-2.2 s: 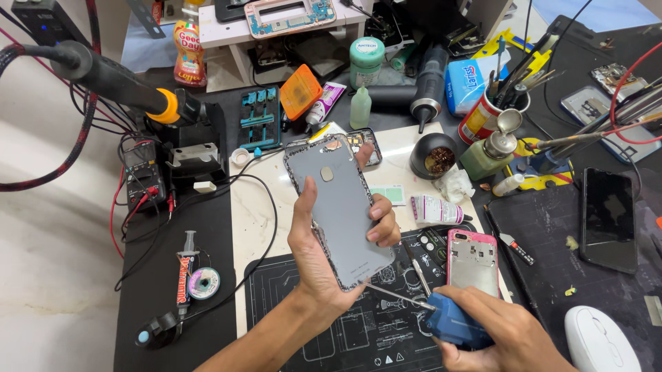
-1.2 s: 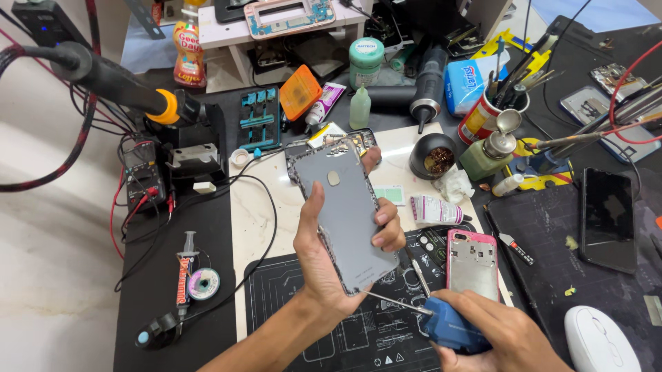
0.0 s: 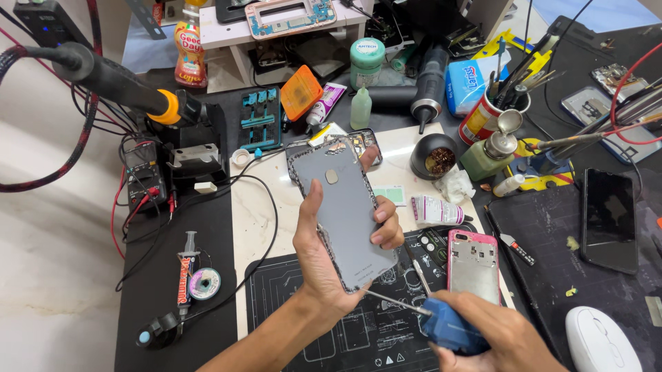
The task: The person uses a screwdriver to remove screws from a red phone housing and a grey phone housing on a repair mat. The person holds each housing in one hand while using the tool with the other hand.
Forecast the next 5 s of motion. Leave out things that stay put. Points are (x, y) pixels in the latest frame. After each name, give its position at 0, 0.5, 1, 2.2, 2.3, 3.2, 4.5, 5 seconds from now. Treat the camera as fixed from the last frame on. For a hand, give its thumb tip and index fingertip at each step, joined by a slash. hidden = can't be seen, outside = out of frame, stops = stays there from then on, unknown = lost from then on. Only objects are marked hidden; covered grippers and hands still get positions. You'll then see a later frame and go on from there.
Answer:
grey phone back cover: (343, 215) (342, 214) (320, 219) (305, 228) stops
blue electric screwdriver: (452, 327) (447, 333) (453, 323) (448, 334) (449, 332) (450, 327) (462, 309) (445, 327)
left hand: (309, 180)/(376, 154) (304, 178)/(372, 155) (304, 184)/(352, 214) (305, 178)/(333, 231) stops
right hand: (444, 351)/(438, 301) (434, 354)/(431, 305) (443, 344)/(441, 293) (434, 352)/(431, 303) (435, 353)/(432, 303) (441, 346)/(436, 299) (444, 330)/(447, 278) (434, 346)/(433, 298)

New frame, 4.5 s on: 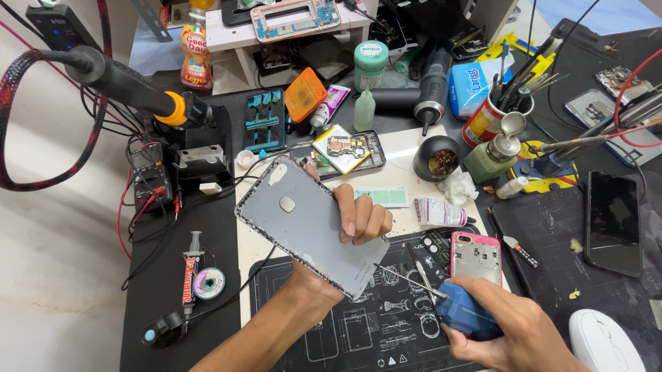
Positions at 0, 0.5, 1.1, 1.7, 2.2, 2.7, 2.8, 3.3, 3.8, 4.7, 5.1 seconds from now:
grey phone back cover: (312, 227) (309, 228) (298, 226) (301, 231) (302, 228) (301, 229) (302, 228) (305, 230) (300, 233) (308, 235) (314, 236)
blue electric screwdriver: (465, 311) (448, 328) (431, 348) (435, 345) (432, 344) (441, 339) (439, 340) (441, 336) (435, 346) (437, 341) (432, 348)
left hand: (310, 173)/(340, 232) (306, 174)/(338, 234) (288, 174)/(328, 227) (291, 174)/(331, 234) (295, 173)/(331, 236) (295, 171)/(331, 236) (296, 173)/(332, 237) (298, 176)/(335, 239) (294, 175)/(331, 241) (305, 180)/(339, 242) (311, 177)/(344, 245)
right hand: (447, 332)/(450, 280) (437, 348)/(436, 300) (418, 359)/(422, 316) (425, 361)/(420, 313) (420, 358)/(420, 314) (426, 357)/(425, 311) (424, 357)/(427, 313) (427, 357)/(427, 309) (429, 358)/(423, 319) (423, 359)/(422, 314) (430, 358)/(417, 324)

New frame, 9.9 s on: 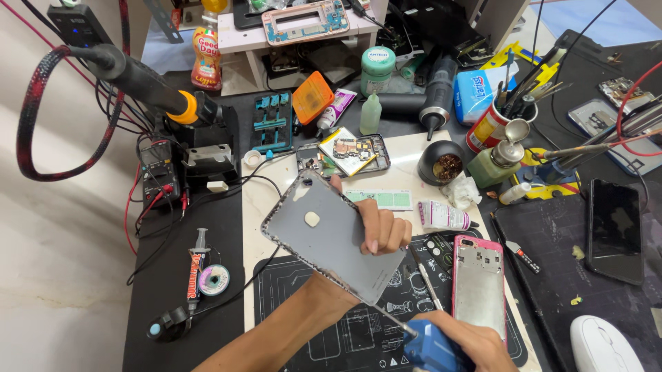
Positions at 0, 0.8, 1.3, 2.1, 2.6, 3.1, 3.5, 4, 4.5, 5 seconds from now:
grey phone back cover: (333, 238) (316, 228) (314, 226) (327, 223) (332, 221) (330, 222) (329, 223) (329, 226) (385, 303) (440, 329)
blue electric screwdriver: (434, 348) (444, 344) (457, 333) (463, 331) (464, 329) (466, 327) (450, 335) (438, 357) (467, 327) (516, 324)
left hand: (334, 179)/(362, 245) (314, 172)/(343, 236) (315, 170)/(343, 232) (336, 167)/(349, 231) (342, 168)/(353, 229) (338, 168)/(349, 229) (337, 167)/(350, 229) (335, 170)/(353, 232) (395, 214)/(412, 276) (451, 297)/(441, 287)
right hand: (431, 357)/(421, 322) (434, 361)/(427, 320) (445, 357)/(442, 308) (457, 360)/(448, 304) (456, 357)/(448, 304) (458, 354)/(451, 299) (438, 360)/(434, 313) outside/(421, 346) (486, 333)/(437, 314) (514, 341)/(490, 303)

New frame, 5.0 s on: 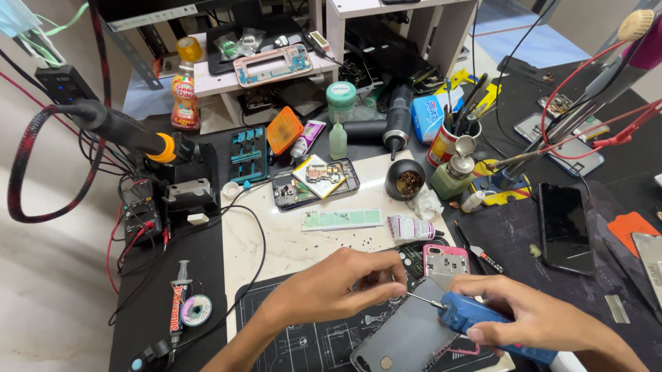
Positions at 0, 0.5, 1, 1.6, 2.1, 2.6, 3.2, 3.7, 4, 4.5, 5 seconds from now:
grey phone back cover: (411, 333) (430, 346) (492, 353) (436, 330) (439, 292) (424, 302) (327, 288) (324, 300) stops
blue electric screwdriver: (476, 318) (489, 332) (558, 325) (504, 315) (516, 287) (505, 291) (461, 292) (447, 298) (445, 301) (447, 300) (450, 296)
left hand: (403, 295)/(396, 289) (381, 338)/(367, 332) (317, 343)/(309, 333) (407, 311)/(396, 301) (356, 245)/(345, 233) (373, 254)/(362, 249) (337, 268)/(354, 247) (339, 284)/(340, 286) stops
right hand: (475, 334)/(453, 302) (488, 360)/(460, 310) outside/(526, 327) (505, 357)/(484, 315) (514, 325)/(493, 289) (507, 327)/(482, 296) (450, 318)/(443, 277) (436, 323)/(437, 273) (433, 328)/(437, 275) (435, 329)/(438, 275) (441, 322)/(440, 272)

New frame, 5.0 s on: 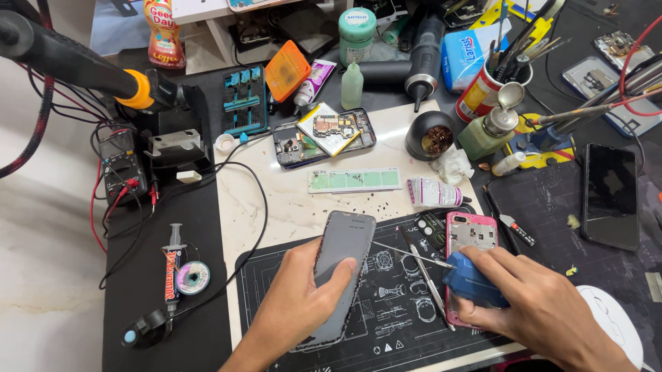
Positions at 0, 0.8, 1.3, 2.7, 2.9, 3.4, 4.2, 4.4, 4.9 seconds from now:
grey phone back cover: (337, 281) (336, 279) (337, 276) (337, 270) (337, 268) (338, 270) (337, 271) (338, 271) (331, 266)
blue electric screwdriver: (474, 279) (469, 284) (467, 287) (470, 286) (467, 291) (457, 289) (451, 293) stops
left hand: (352, 261)/(349, 264) (352, 258)/(349, 259) (353, 255)/(353, 253) (355, 250)/(356, 249) (352, 246)/(356, 245) (348, 248)/(354, 251) (345, 250)/(352, 256) (347, 251)/(354, 257) (341, 247)/(346, 251)
right hand: (461, 305)/(465, 252) (452, 315)/(463, 257) (450, 315)/(459, 262) (453, 315)/(463, 261) (452, 315)/(458, 265) (437, 312)/(445, 257) (433, 313)/(442, 261) (435, 311)/(442, 260) (440, 313)/(441, 263)

